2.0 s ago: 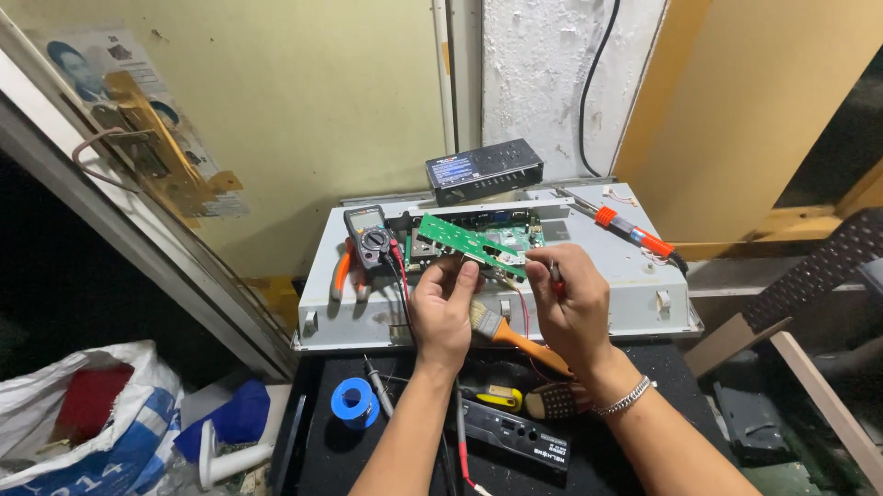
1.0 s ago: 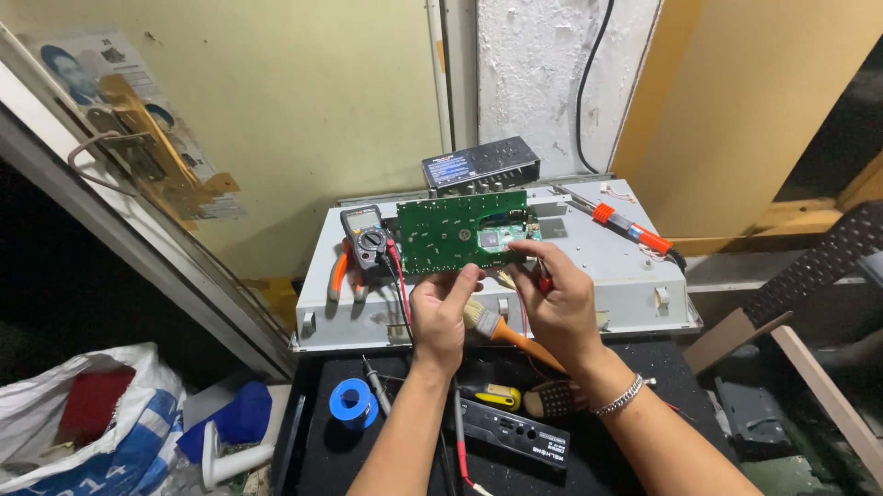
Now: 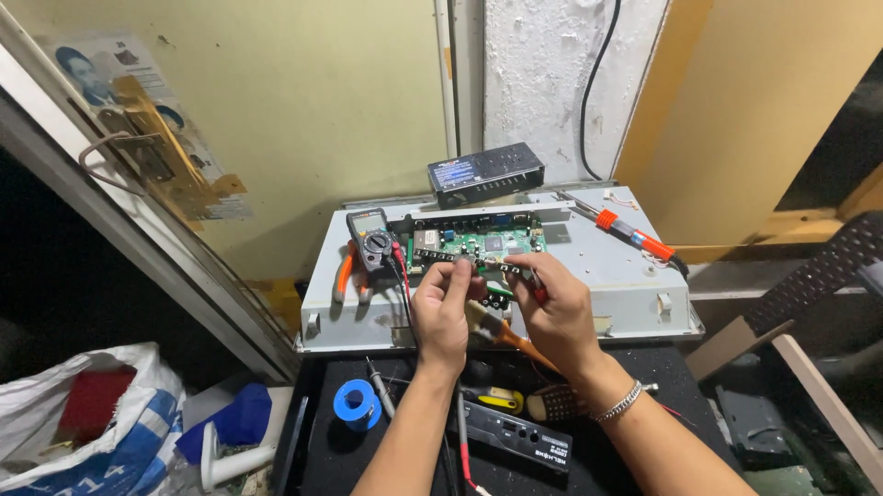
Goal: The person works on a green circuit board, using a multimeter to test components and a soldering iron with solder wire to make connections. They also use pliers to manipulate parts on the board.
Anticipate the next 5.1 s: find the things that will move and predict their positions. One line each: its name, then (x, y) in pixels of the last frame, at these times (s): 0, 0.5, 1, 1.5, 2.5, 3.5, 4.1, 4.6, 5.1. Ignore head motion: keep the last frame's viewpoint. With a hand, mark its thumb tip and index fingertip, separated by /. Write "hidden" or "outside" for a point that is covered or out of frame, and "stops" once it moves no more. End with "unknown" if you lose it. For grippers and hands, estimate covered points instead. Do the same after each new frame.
green circuit board: (486, 280) (479, 246) (452, 240) (458, 243) (430, 240) (500, 287) (505, 265) (504, 265) (489, 261)
red-handled utility knife: (539, 292) (556, 284) (573, 276) (544, 268) (585, 241) (572, 342) stops
left hand: (466, 260)/(475, 274) (465, 258)/(472, 275) (450, 262)/(444, 269) (480, 283)/(459, 267) (446, 261)/(430, 255) (489, 281)/(496, 272) (475, 267)/(475, 254) (475, 266)/(476, 255) (442, 264)/(454, 269)
right hand: (509, 273)/(505, 261) (518, 278)/(499, 276) (556, 249)/(550, 228) (516, 266)/(545, 250) (569, 242)/(591, 216) (557, 260)/(525, 224) (532, 259)/(537, 227) (531, 260)/(537, 226) (599, 231)/(581, 233)

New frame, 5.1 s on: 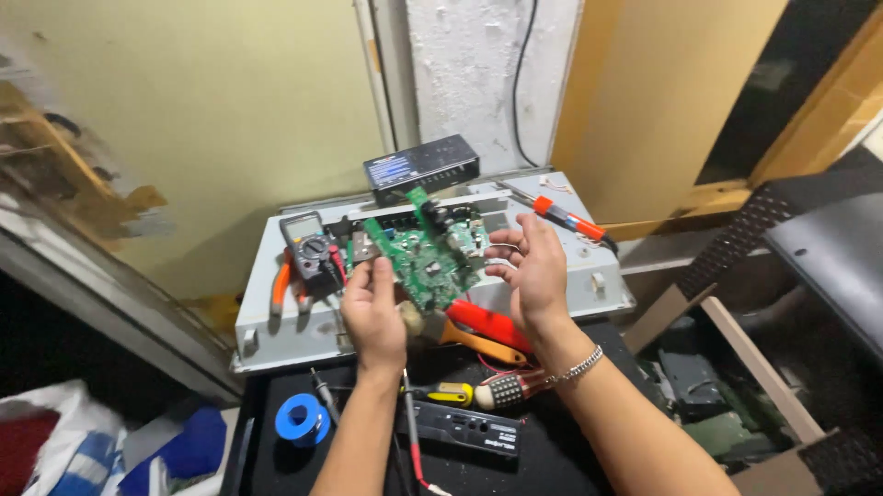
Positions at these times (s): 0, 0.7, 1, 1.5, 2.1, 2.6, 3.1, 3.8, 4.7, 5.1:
green circuit board: (424, 258) (411, 261) (427, 277) (452, 293) (443, 307) stops
orange soldering iron: (557, 215) (557, 215) (558, 215) (564, 181) (397, 263) (394, 262) (532, 197) (552, 219) (520, 255) (516, 257)
left hand: (380, 264)/(393, 268) (376, 260)/(386, 269) (401, 262)/(402, 267) (415, 270)/(411, 285) (419, 263)/(425, 281) (403, 266)/(419, 280) (407, 266)/(410, 265) (414, 282)/(411, 275) (409, 273)/(402, 264) (408, 274)/(402, 265)
right hand: (532, 217)/(517, 220) (596, 198)/(597, 191) (568, 233)/(577, 217) (580, 204)/(589, 192) (430, 273)/(425, 263) (417, 305)/(440, 254) (552, 218)/(544, 192) (564, 202)/(557, 203) (524, 234)/(518, 246) (520, 236)/(513, 249)

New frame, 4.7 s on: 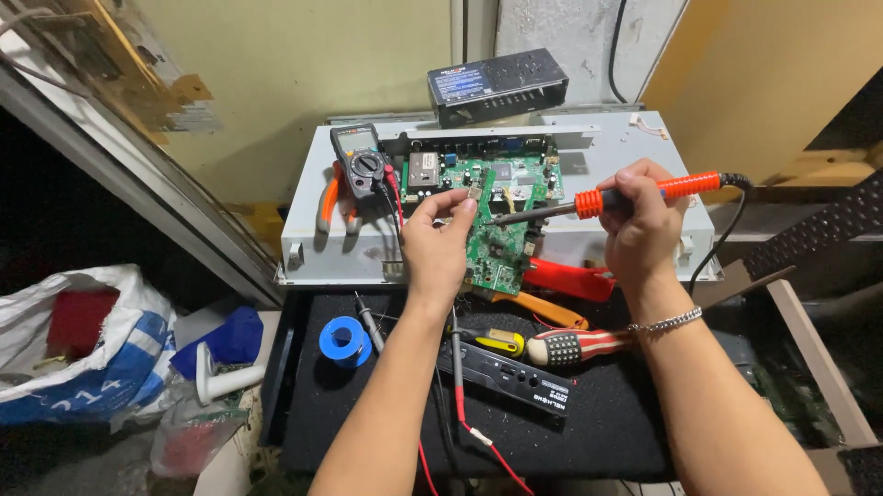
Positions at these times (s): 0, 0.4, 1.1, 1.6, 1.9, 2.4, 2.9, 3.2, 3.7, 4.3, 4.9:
orange soldering iron: (617, 198) (611, 200) (611, 199) (609, 198) (608, 198) (605, 201) (604, 200) (646, 183) (645, 168) (634, 165) (572, 189)
blue solder wire spool: (345, 343) (345, 343) (345, 343) (345, 343) (345, 343) (345, 343) (345, 343) (345, 343) (345, 343) (344, 344) (484, 223)
left hand: (472, 203)/(465, 193) (471, 204)/(464, 194) (467, 204)/(460, 196) (466, 204)/(459, 196) (466, 203)/(460, 197) (464, 205)/(458, 198) (464, 208)/(458, 202) (469, 215)/(458, 206) (425, 175)/(431, 161) (370, 360)/(337, 314) (496, 241)/(489, 184)
right hand: (618, 174)/(604, 189) (612, 176)/(599, 191) (611, 174)/(599, 196) (609, 174)/(597, 195) (609, 173)/(598, 192) (606, 177)/(594, 195) (597, 179)/(587, 194) (658, 161)/(637, 174) (662, 153)/(649, 162) (652, 148)/(633, 157) (540, 200)/(547, 169)

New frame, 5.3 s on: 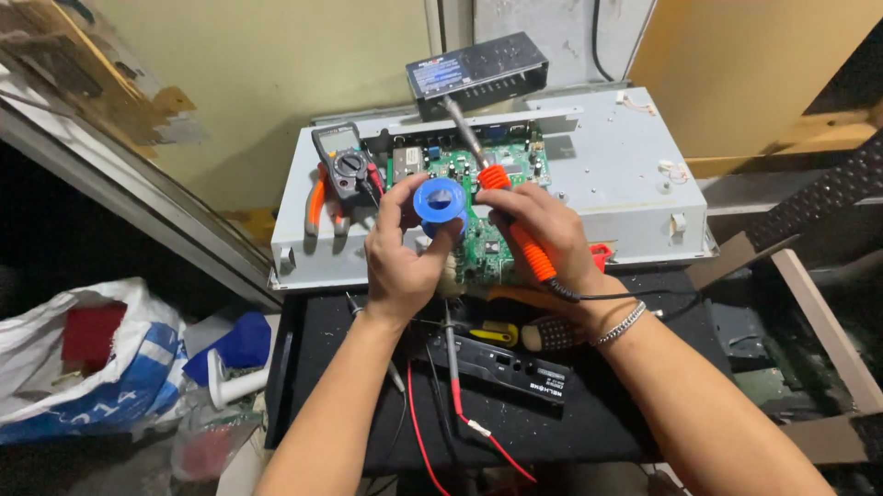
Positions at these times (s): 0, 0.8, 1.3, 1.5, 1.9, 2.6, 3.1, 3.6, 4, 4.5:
orange soldering iron: (508, 207) (604, 179) (586, 190) (587, 190) (585, 191) (585, 190) (586, 190) (588, 189) (585, 190) (580, 198)
blue solder wire spool: (439, 208) (401, 215) (407, 218) stops
left hand: (457, 221)/(419, 176) (418, 213)/(382, 183) (423, 218)/(391, 186) (422, 218)/(391, 186) stops
right hand: (487, 208)/(468, 193) (612, 156)/(613, 181) (586, 168)/(589, 191) (584, 167)/(585, 188) (575, 166)/(577, 183) (578, 167)/(580, 184) (576, 165)/(578, 183) (579, 164)/(578, 182) (576, 165)/(575, 181) (570, 175)/(571, 191)

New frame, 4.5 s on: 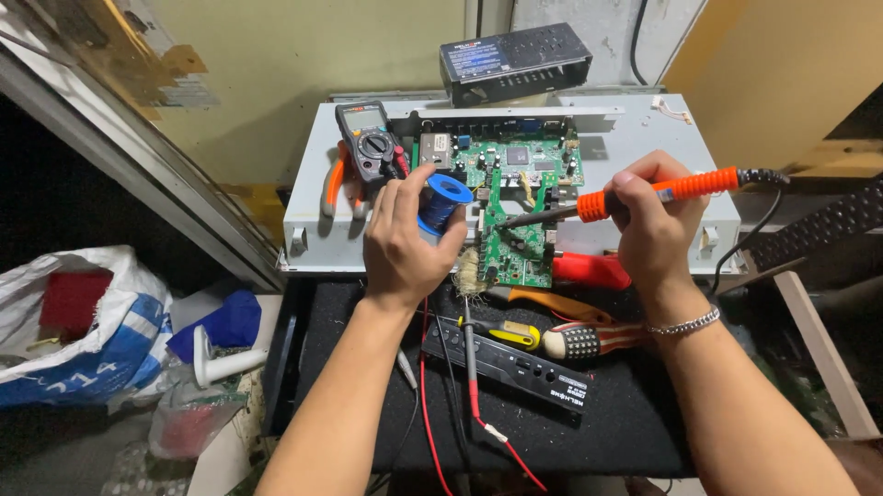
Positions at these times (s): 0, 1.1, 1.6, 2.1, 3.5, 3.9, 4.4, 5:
orange soldering iron: (622, 200) (613, 219) stops
right hand: (616, 174)/(612, 191) (612, 191)/(606, 206) (611, 198)/(603, 210) (607, 197)/(601, 210) (608, 190)/(605, 205) stops

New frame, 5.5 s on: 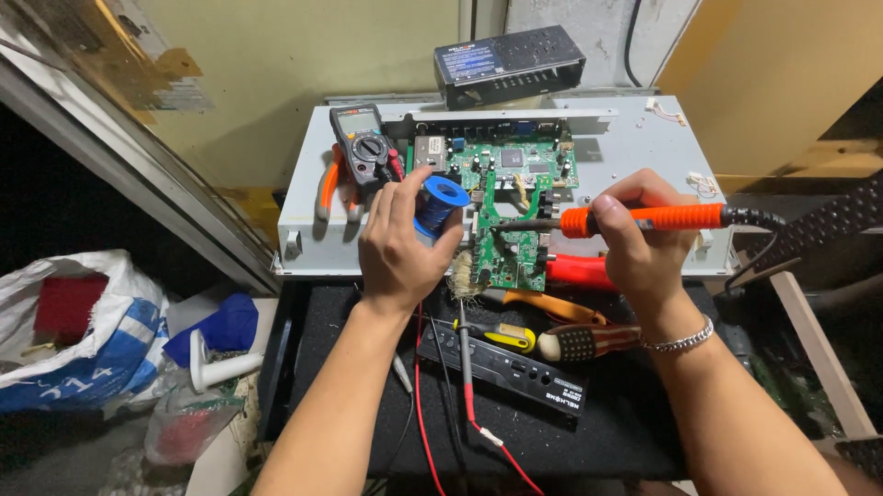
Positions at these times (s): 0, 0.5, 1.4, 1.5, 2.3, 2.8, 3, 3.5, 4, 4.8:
right hand: (605, 191)/(600, 207) (601, 192)/(597, 206) (602, 199)/(595, 214) (602, 199)/(595, 214) (606, 195)/(599, 209) (608, 192)/(600, 206) (613, 189)/(608, 203) (614, 184)/(608, 198) (609, 188)/(605, 203) (624, 184)/(618, 198)

